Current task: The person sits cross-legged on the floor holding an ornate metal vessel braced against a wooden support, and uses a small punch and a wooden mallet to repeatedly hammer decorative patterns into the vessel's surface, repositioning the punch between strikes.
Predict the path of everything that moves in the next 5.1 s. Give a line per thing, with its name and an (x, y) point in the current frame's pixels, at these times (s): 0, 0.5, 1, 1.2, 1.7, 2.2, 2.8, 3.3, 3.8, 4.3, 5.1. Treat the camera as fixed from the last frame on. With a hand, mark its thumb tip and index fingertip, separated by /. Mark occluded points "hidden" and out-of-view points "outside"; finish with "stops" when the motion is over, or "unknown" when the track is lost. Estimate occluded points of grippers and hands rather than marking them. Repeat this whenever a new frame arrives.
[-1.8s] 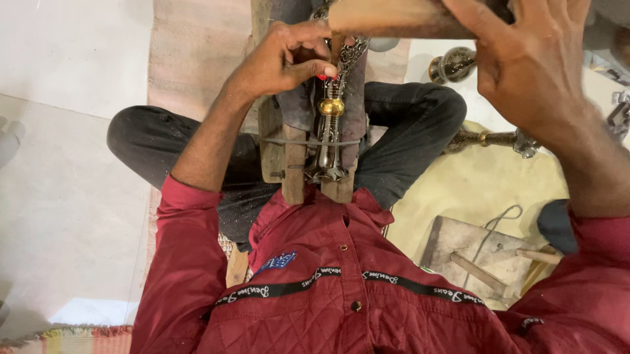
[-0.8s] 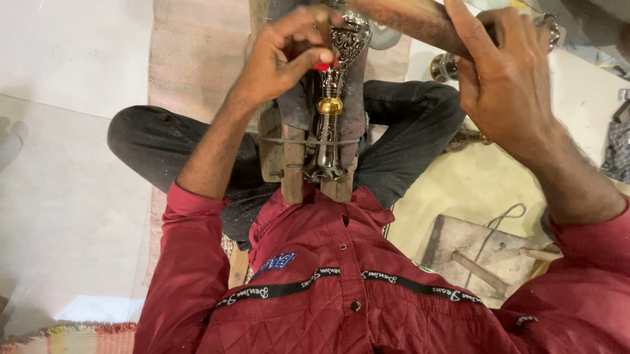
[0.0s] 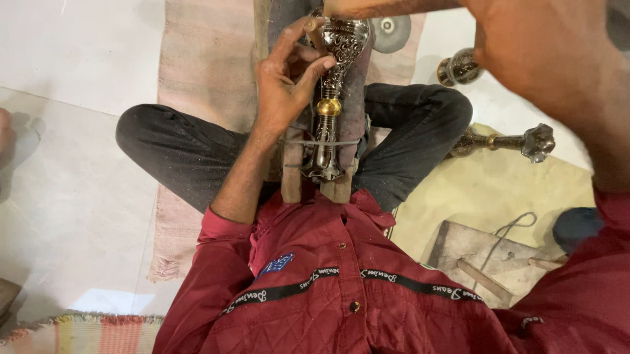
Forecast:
small metal punch: (319, 41) (318, 47) (318, 42) (317, 41) (318, 40) (319, 40) (287, 44) (282, 50) (325, 55) (321, 52) (324, 49)
wooden mallet stick: (413, 5) (379, 11) (335, 9) (339, 10) hidden hidden (431, 10) (437, 14) (444, 18) (454, 24) (462, 13)
left hand: (331, 62)/(317, 20) (327, 59)/(313, 22) (327, 60)/(314, 21) (327, 61)/(316, 23) (328, 60)/(319, 20) (327, 60)/(317, 19) (303, 58)/(278, 22) (304, 68)/(278, 31) (335, 71)/(325, 31) stops
right hand: (490, 30)/(478, 5) (468, 7)/(495, 17) (471, 22)/(481, 21) (466, 15)/(477, 16) (471, 9)/(482, 17) (455, 24)/(468, 13) (408, 23)/(424, 8) unknown

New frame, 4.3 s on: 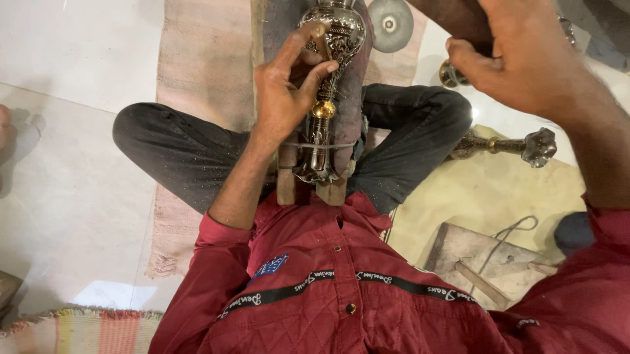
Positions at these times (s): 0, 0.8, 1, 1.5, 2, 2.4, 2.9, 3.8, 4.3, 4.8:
small metal punch: (322, 47) (325, 44) (325, 42) (326, 39) (327, 34) (296, 22) (304, 29) (306, 31) (308, 34) (312, 33)
wooden mallet stick: (458, 18) (467, 7) (466, 6) (404, 3) (407, 1) outside outside (299, 0) hidden hidden
left hand: (334, 67)/(321, 28) (333, 64)/(324, 27) (332, 63)/(324, 25) (335, 59)/(323, 15) (333, 58)/(323, 12) (313, 44)/outside (317, 50)/(294, 7) (316, 51)/(298, 8) (318, 55)/(302, 13) (319, 57)/(308, 19)
right hand: (449, 45)/outside (485, 23)/(472, 10) (479, 22)/outside (486, 28)/outside (481, 29)/outside (477, 6)/outside outside outside/(493, 2) (479, 3)/(494, 12) (468, 9)/(476, 11)

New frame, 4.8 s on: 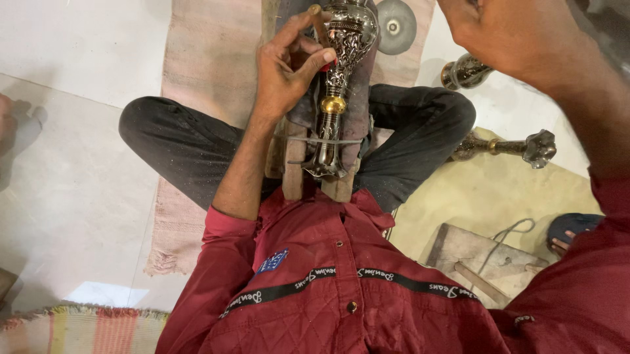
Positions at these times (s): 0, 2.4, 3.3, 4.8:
small metal punch: (322, 31) (310, 59) (343, 51) (334, 59)
left hand: (328, 55)/(318, 17) (324, 72)/(312, 36) (344, 68)/(345, 31) (343, 69)/(344, 30)

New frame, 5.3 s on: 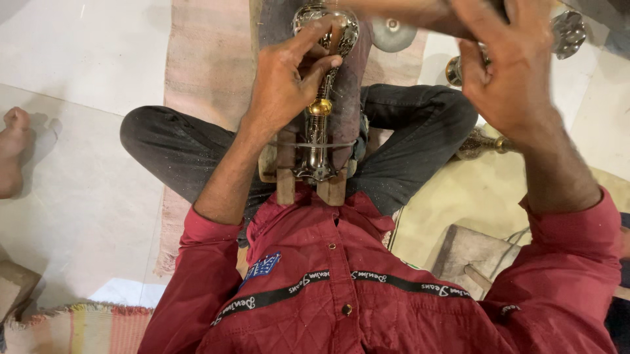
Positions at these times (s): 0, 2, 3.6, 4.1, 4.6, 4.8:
small metal punch: (335, 41) (304, 53) (293, 42) (290, 42) (277, 34) (308, 30)
wooden mallet stick: (433, 13) hidden hidden hidden outside (407, 21)
left hand: (332, 64)/(331, 20) (323, 61)/(303, 27) (311, 54)/(288, 23) (308, 56)/(286, 29) (296, 46)/(269, 14) (320, 53)/(310, 11)

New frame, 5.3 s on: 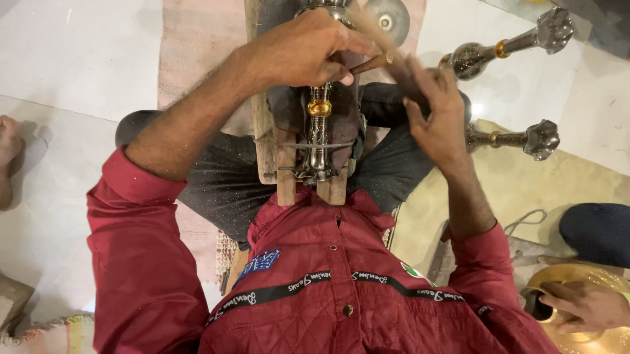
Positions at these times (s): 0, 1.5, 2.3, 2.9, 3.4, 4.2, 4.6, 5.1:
small metal punch: (366, 66) (348, 60) (338, 60) (334, 50) (337, 47) (344, 48) (348, 50) (353, 50)
wooden mallet stick: (397, 64) (403, 68) (419, 52) (411, 51) (471, 27) (457, 28) (455, 28) (465, 36)
left hand: (347, 83)/(376, 52) (336, 78)/(357, 45) (329, 77)/(346, 44) (330, 71)/(336, 27) (333, 69)/(339, 23) (338, 69)/(348, 23) (342, 71)/(352, 27) (344, 73)/(358, 29)
right hand: (411, 101)/(416, 57) (434, 102)/(423, 63) (454, 78)/(443, 37) (433, 91)/(427, 44) (458, 44)/outside (462, 63)/(473, 0) (460, 62)/(470, 15) (469, 64)/(465, 17)

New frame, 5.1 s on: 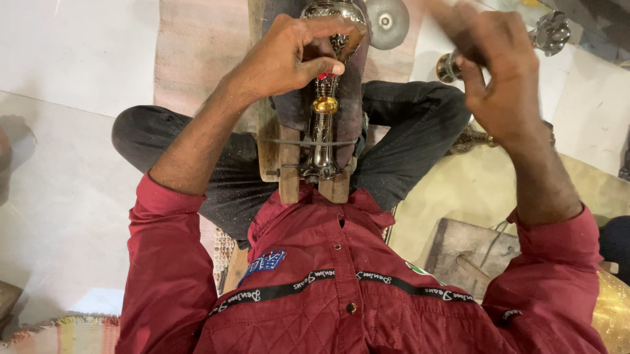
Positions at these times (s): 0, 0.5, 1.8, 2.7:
small metal punch: (349, 46) (352, 47) (325, 38) (333, 36)
wooden mallet stick: (463, 31) (441, 33) hidden hidden
left hand: (341, 69)/(355, 25) (345, 68)/(361, 28) (337, 59)/(323, 20) (339, 58)/(331, 18)

